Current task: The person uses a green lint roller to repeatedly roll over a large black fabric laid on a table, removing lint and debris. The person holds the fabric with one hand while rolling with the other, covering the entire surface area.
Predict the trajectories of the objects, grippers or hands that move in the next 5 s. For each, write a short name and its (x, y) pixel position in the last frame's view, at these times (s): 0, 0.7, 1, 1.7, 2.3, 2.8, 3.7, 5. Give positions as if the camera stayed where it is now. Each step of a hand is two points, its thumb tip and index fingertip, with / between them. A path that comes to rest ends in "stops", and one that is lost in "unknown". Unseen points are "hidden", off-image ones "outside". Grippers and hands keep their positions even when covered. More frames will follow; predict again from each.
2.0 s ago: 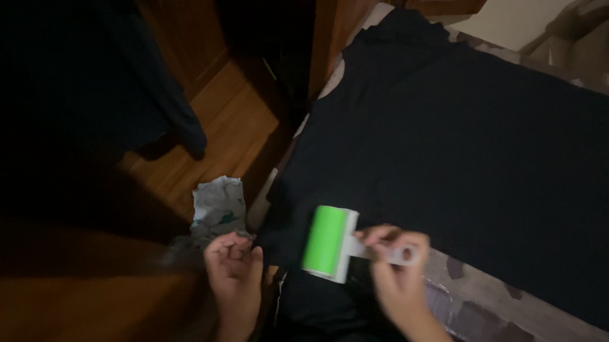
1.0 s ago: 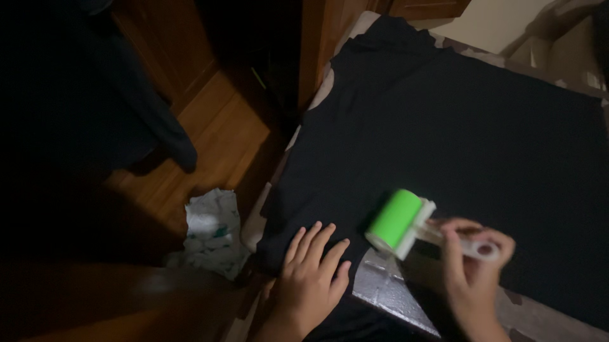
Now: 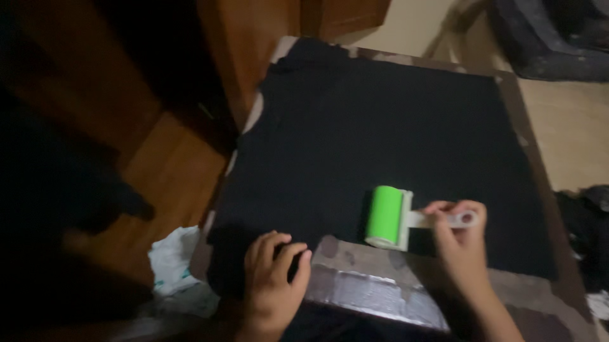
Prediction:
green lint roller with white handle: (401, 219) (422, 222) (388, 205) (501, 264) (430, 222) (455, 265) (457, 258) (429, 230)
left hand: (307, 256)/(300, 246) (330, 238)/(322, 218) (325, 236)/(318, 220) (324, 237)/(319, 220) (324, 237)/(319, 220) (325, 237)/(320, 220) (323, 241)/(311, 214) (322, 244)/(312, 218)
right hand: (439, 217)/(452, 212) (460, 223)/(474, 221) (418, 203)/(431, 197) (551, 273)/(576, 275) (453, 237)/(479, 236) (472, 298)/(500, 297) (469, 283)/(503, 287) (453, 248)/(477, 241)

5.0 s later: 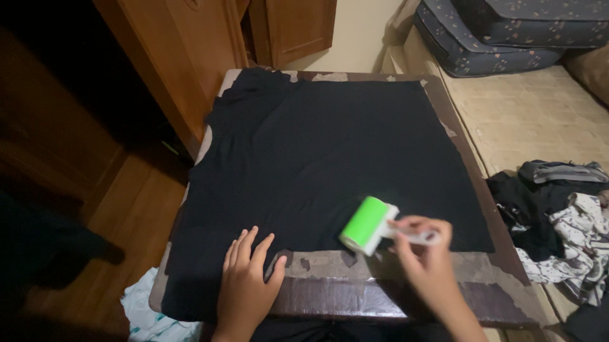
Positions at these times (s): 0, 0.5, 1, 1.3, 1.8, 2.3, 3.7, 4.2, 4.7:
green lint roller with white handle: (377, 227) (318, 192) (462, 248) (405, 235) (310, 236) (483, 268) (448, 246) (415, 181) (449, 252)
left hand: (282, 258)/(270, 235) (281, 258)/(269, 236) (281, 256)/(269, 234) (281, 257)/(269, 233) (262, 250)/(260, 235) (276, 255)/(269, 240) stops
right hand: (400, 240)/(417, 230) (332, 196)/(346, 186) (501, 253)/(522, 238) (438, 232)/(449, 219) (333, 232)/(344, 221) (518, 272)/(546, 270) (462, 268)/(494, 267) (424, 186)/(448, 185) (466, 271)/(491, 273)

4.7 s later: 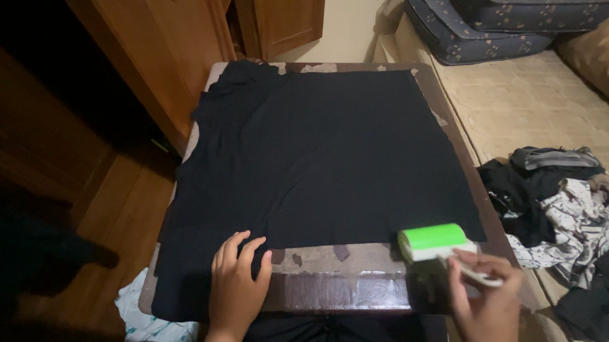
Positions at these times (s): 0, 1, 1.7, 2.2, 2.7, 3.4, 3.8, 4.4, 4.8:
green lint roller with white handle: (440, 246) (410, 178) (430, 212) (419, 176) (464, 238) (486, 239) (463, 226) (388, 200) (468, 228)
right hand: (457, 265)/(481, 266) (420, 178)/(447, 171) (443, 225)/(470, 219) (436, 183)/(462, 177) (479, 260)/(516, 266) (524, 254)/(550, 258) (502, 232)/(522, 231) (418, 197)/(431, 187) (508, 225)/(524, 216)

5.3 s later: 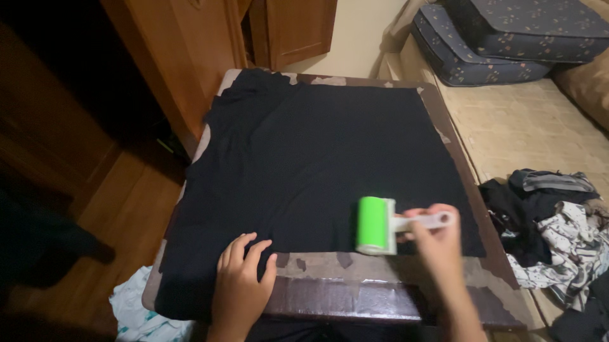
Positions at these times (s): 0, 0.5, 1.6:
green lint roller with white handle: (386, 225) (355, 223) (328, 216)
right hand: (415, 221)/(427, 211) (379, 220)/(391, 209) (348, 224)/(363, 216)

